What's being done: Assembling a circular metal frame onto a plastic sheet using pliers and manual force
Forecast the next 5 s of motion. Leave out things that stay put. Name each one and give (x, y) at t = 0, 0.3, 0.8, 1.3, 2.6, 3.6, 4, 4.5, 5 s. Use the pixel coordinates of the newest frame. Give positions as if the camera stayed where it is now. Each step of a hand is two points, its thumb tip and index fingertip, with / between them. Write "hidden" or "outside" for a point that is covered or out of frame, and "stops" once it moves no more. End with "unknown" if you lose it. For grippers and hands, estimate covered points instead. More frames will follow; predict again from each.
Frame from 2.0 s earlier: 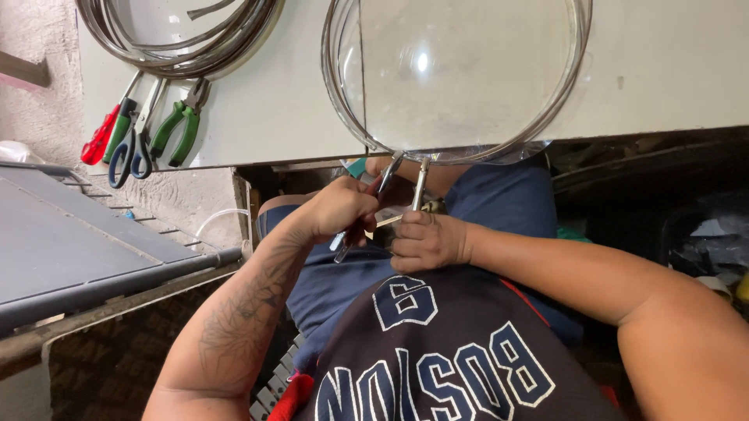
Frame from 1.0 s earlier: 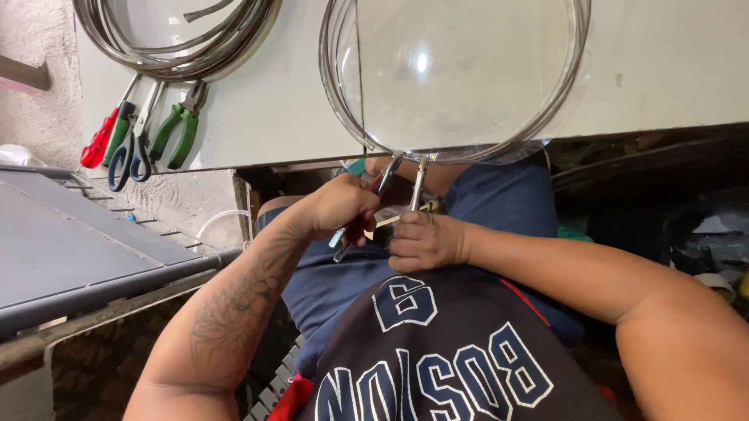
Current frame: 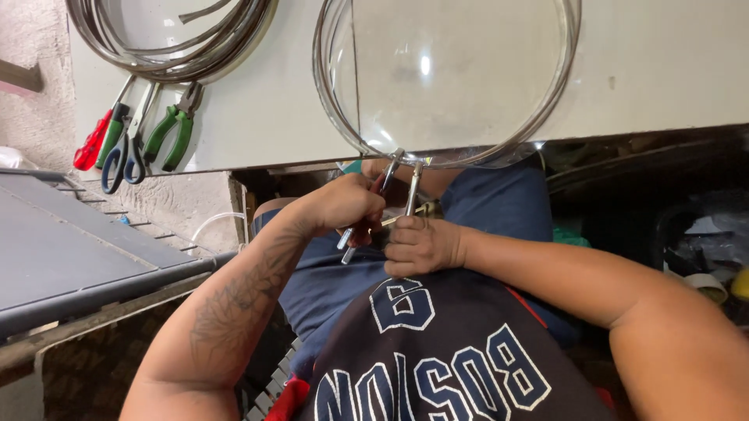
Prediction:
red-handled slip-joint pliers: (377, 193) (375, 201) (375, 207) (376, 206) (378, 197) (379, 203) (382, 204) (360, 209) (372, 205)
left hand: (379, 223)/(379, 224) (374, 229)/(380, 225) (373, 232)/(375, 235) (374, 237)/(380, 229) (384, 221)/(384, 229) (386, 223)/(382, 228) (388, 223)/(382, 227) (369, 233)/(367, 237) (381, 219)/(381, 215)

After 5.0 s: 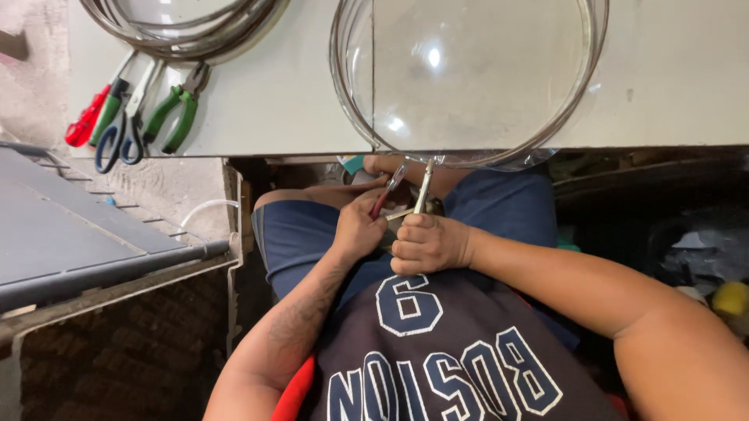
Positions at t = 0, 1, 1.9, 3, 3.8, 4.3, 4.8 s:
red-handled slip-joint pliers: (383, 199) (400, 180) (398, 177) (337, 193) (279, 110) stops
silver locking pliers: (421, 201) (426, 204) (427, 203) (441, 199) (426, 205) (387, 231) (263, 130)
silver circular metal frame: (465, 53) (465, 50) (464, 49) (447, 39) stops
thin brown metal ring: (470, 49) (475, 46) (476, 44) (456, 35) stops
clear round plastic sheet: (470, 64) (472, 62) (473, 61) (455, 52) stops
left hand: (388, 214)/(388, 210) (402, 190)/(397, 187) (397, 185)/(390, 186) (339, 226)/(340, 188) (444, 222)/(439, 226) (405, 269)/(408, 246) (281, 177)/(235, 138)
right hand: (391, 270)/(401, 260) (399, 265)/(403, 260) (392, 265)/(399, 262) (421, 273)/(420, 262) (435, 258)/(415, 245) (455, 152)/(435, 174) (455, 144)/(445, 162)

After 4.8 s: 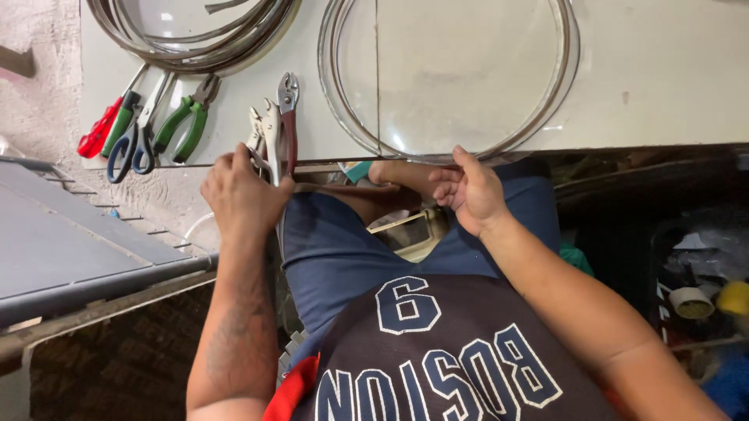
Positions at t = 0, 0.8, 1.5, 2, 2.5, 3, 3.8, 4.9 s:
silver locking pliers: (268, 140) (265, 128) (241, 116) stops
small dark metal prying tool: hidden hidden hidden hidden hidden (119, 171) (246, 152) (389, 207)
left hand: (288, 184)/(242, 148) (276, 163)/(262, 152) (136, 129)/(135, 119) (128, 135)/(140, 125) (135, 145)/(125, 148) (129, 155)/(121, 154) (240, 148)/(252, 163) (397, 234)/(409, 230)
right hand: (456, 148)/(447, 166) (449, 152)/(444, 169) (454, 152)/(448, 172) (447, 157)/(441, 167) (442, 159)/(431, 174) (438, 158)/(429, 171) (421, 180)/(406, 189) (430, 151)/(424, 175)

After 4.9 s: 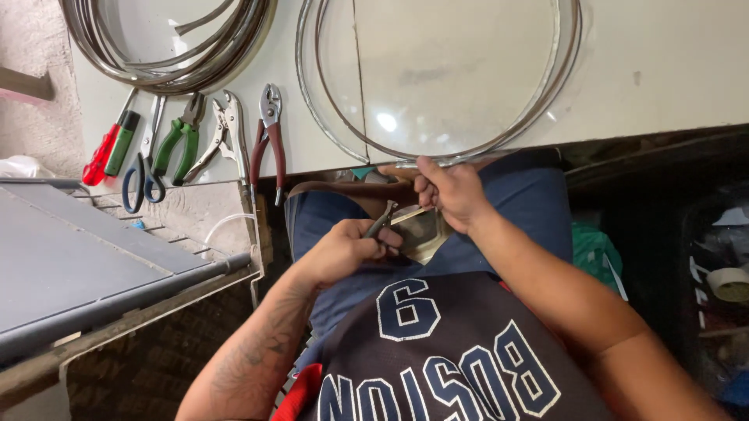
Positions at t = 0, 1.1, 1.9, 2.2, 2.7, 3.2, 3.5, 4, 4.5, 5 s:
small dark metal prying tool: (379, 222) (387, 189) (389, 162) (397, 163) (400, 164) (401, 163) (401, 163) (389, 186) stops
left hand: (388, 250)/(402, 244) (389, 158)/(400, 199) (367, 170)/(359, 168) (374, 170)/(361, 162) (380, 174)/(370, 163) (388, 182)/(375, 173) (384, 182)/(375, 169) (387, 210)/(384, 221) (389, 162)/(397, 197) (381, 156)/(392, 193)
right hand: (421, 158)/(417, 182) (420, 172)/(414, 180) (419, 165)/(413, 176) (419, 164)/(406, 168) (413, 173)/(406, 169) (408, 169)/(407, 169) stops

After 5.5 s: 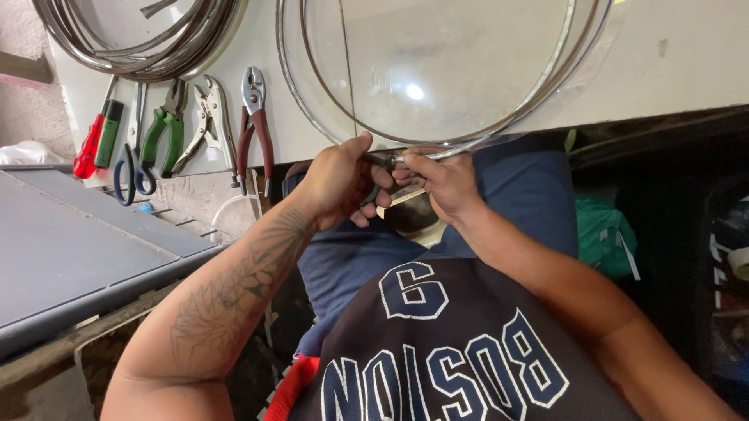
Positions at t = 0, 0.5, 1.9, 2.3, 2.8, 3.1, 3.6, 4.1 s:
small dark metal prying tool: (374, 184) (374, 184) (382, 188) (382, 197) (215, 120) stops
silver circular metal frame: (426, 35) (426, 35) (424, 33) (420, 37) (414, 28) (414, 28) (407, 23) (414, 15)
thin brown metal ring: (449, 28) (448, 27) (448, 26) (444, 27) (439, 13) stops
clear round plastic sheet: (448, 46) (448, 45) (448, 44) (443, 46) (434, 31) (434, 31) (434, 31) (433, 24)
left hand: (367, 139)/(389, 184) (366, 143)/(387, 187) (373, 185)/(399, 202) (368, 192)/(394, 202) (235, 141)/(218, 139) (334, 158)/(326, 161) (322, 139)/(320, 134) (320, 78)/(299, 67)
right hand: (407, 159)/(406, 154) (406, 159)/(406, 154) (406, 155)/(409, 154) (406, 154)/(409, 153) (427, 169)/(423, 169) (453, 178)/(453, 179) (416, 154)/(413, 136) (432, 149)/(429, 140)

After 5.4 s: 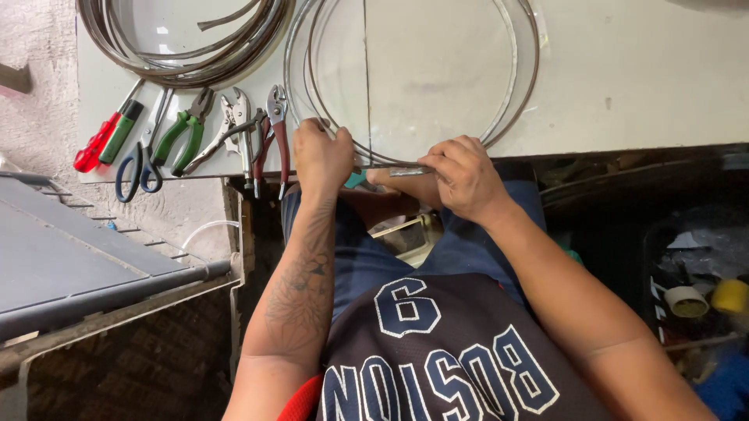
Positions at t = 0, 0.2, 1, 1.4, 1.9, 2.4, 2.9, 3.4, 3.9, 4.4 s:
silver circular metal frame: (401, 70) (402, 69) (465, 64) (472, 56) (474, 52) (484, 45) (480, 44) (477, 39) (480, 39) (468, 45)
thin brown metal ring: (423, 64) (422, 63) (459, 52) (452, 40) (463, 36) (463, 33) (458, 38) (467, 31) (465, 30) (453, 40)
clear round plastic sheet: (423, 70) (422, 69) (459, 64) (461, 55) (473, 50) (474, 45) (469, 46) (473, 39) (473, 39) (464, 46)
left hand: (342, 133)/(323, 130) (342, 135)/(320, 132) (366, 108)/(353, 111) (376, 113)/(370, 121) (396, 114)/(383, 113) (440, 132)/(432, 126) (421, 128)/(423, 150) (420, 123)/(417, 143) (418, 124)/(416, 139) (423, 134)/(422, 150)
right hand: (433, 162)/(426, 166) (434, 163)/(425, 166) (455, 157)/(448, 158) (473, 141)/(476, 140) (462, 151)/(472, 136) (467, 138)/(474, 138) (544, 119)/(550, 106) (551, 97)/(556, 109) (565, 93)/(537, 126) (523, 114)/(526, 127)

